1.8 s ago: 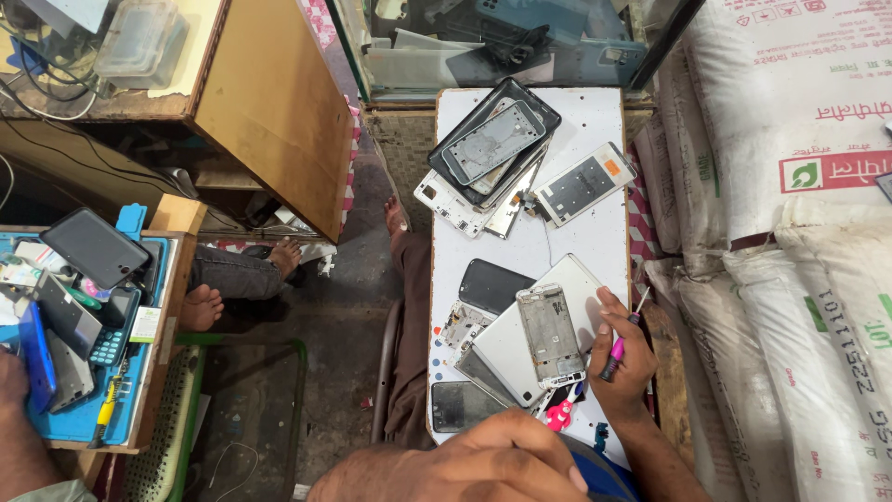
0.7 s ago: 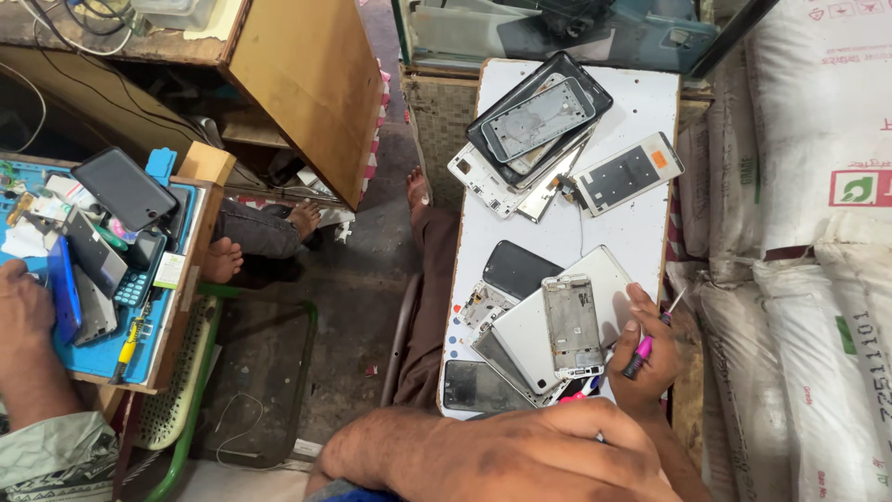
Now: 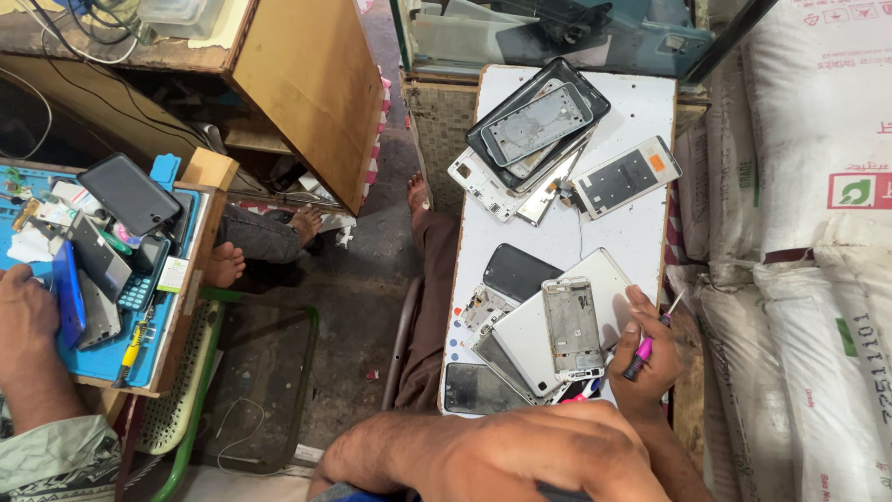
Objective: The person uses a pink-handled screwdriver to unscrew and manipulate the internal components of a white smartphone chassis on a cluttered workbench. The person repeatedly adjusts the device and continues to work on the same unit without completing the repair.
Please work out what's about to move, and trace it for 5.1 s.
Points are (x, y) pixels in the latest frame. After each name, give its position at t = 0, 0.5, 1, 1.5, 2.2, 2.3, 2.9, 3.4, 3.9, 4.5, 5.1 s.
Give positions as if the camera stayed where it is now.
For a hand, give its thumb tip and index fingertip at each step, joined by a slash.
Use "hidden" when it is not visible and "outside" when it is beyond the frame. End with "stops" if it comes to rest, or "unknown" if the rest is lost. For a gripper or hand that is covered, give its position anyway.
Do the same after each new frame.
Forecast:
left hand: outside outside/(590, 485) (435, 266)/(438, 255) (435, 277)/(424, 273) stops

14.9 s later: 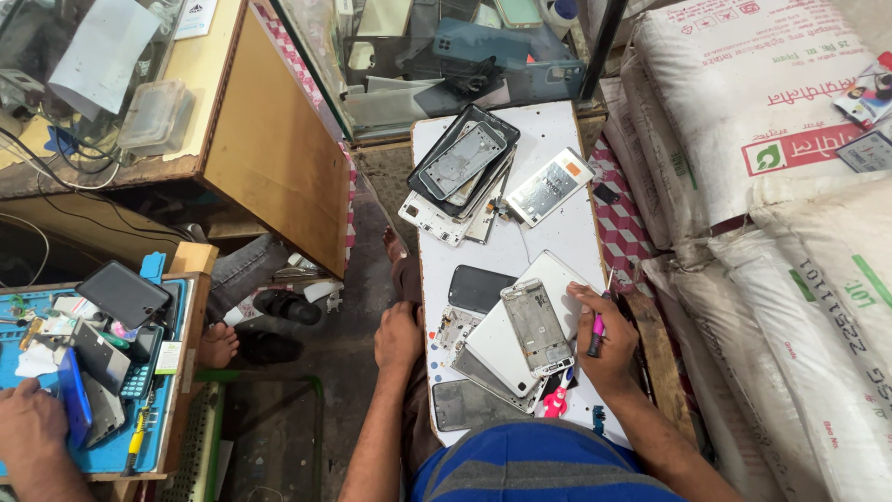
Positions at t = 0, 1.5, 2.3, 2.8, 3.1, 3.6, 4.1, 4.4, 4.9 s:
pink-handled screwdriver: (598, 326) (596, 326) (592, 324) (590, 323) (588, 324) (623, 350) (614, 356) stops
white smartphone chassis with metal interior: (537, 328) (537, 328) (537, 328) (537, 328) (537, 328) (537, 328) (537, 328) (558, 335) (558, 344)
left hand: (421, 309)/(412, 308) (420, 309)/(410, 309) (419, 308)/(410, 309) (418, 307)/(409, 308) (418, 311)/(409, 310) (412, 316)/(404, 303) (492, 336)/(485, 303) (566, 361)/(555, 313) (536, 358)/(554, 318)
right hand: (586, 305)/(579, 295) (583, 306)/(576, 296) (579, 306)/(572, 294) (578, 305)/(572, 293) (578, 310)/(571, 298) (615, 345)/(607, 311) (590, 332)/(599, 318) (582, 336)/(588, 329) (590, 337)/(594, 334)

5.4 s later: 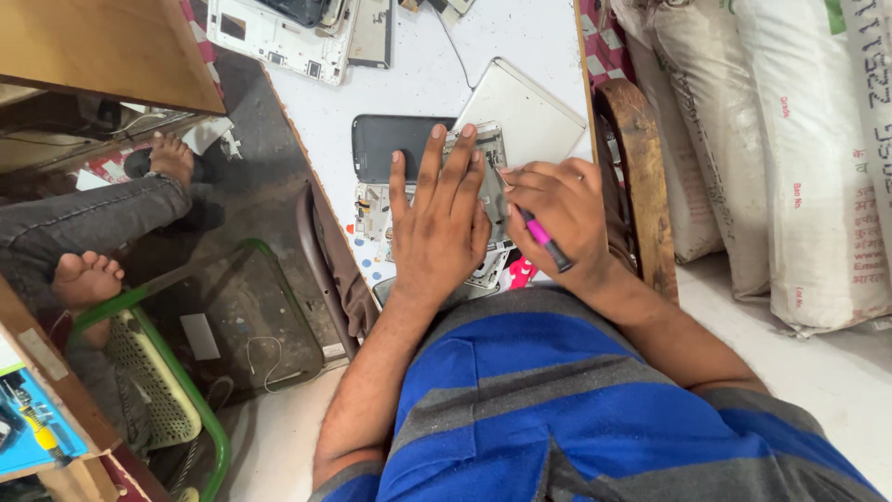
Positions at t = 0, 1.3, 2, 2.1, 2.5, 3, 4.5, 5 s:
pink-handled screwdriver: (537, 230) (537, 218) (528, 205) (532, 196) (529, 200) (523, 200) (553, 217) (551, 221)
left hand: (476, 206)/(475, 157) (464, 205)/(456, 152) (464, 196)/(451, 146) (464, 196)/(451, 147) (464, 194)/(450, 145) (465, 191)/(452, 144) (489, 203)/(473, 148) (501, 196)/(483, 137)
right hand: (513, 202)/(511, 191) (503, 188)/(504, 189) (495, 179)/(500, 183) (506, 168)/(505, 173) (499, 172)/(504, 176) (491, 177)/(492, 171) (526, 185)/(526, 179) (517, 185)/(521, 176)

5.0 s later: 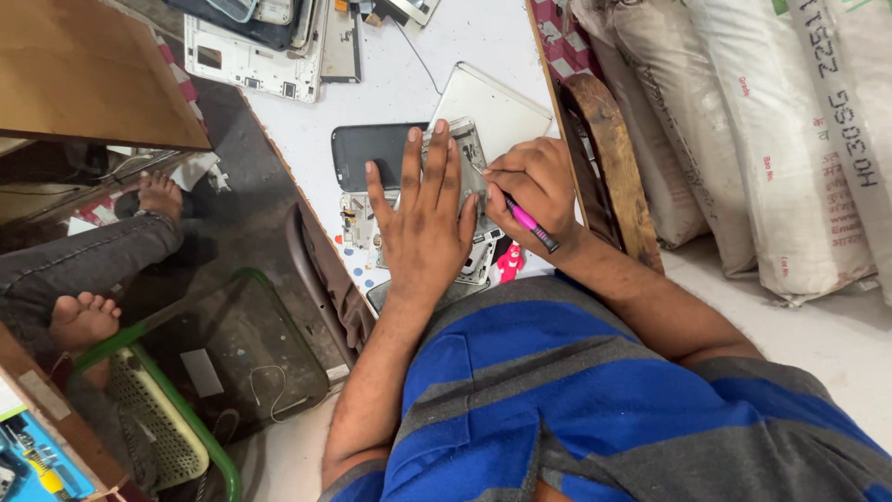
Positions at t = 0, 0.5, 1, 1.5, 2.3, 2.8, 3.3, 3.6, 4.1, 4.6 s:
left hand: (475, 197)/(452, 142) (476, 196)/(456, 144) (478, 198)/(457, 145) (475, 194)/(454, 143) (469, 193)/(454, 143) (469, 194)/(454, 144) (470, 195)/(454, 145) (469, 194)/(453, 146) (471, 192)/(428, 138) (469, 194)/(413, 142)
right hand: (487, 184)/(490, 176) (492, 177)/(491, 174) (491, 192)/(493, 181) (493, 164)/(494, 160) (494, 170)/(493, 162) (491, 173)/(491, 167) (491, 190)/(491, 180) (496, 170)/(498, 168) (493, 175)/(491, 167) (485, 195)/(486, 187)

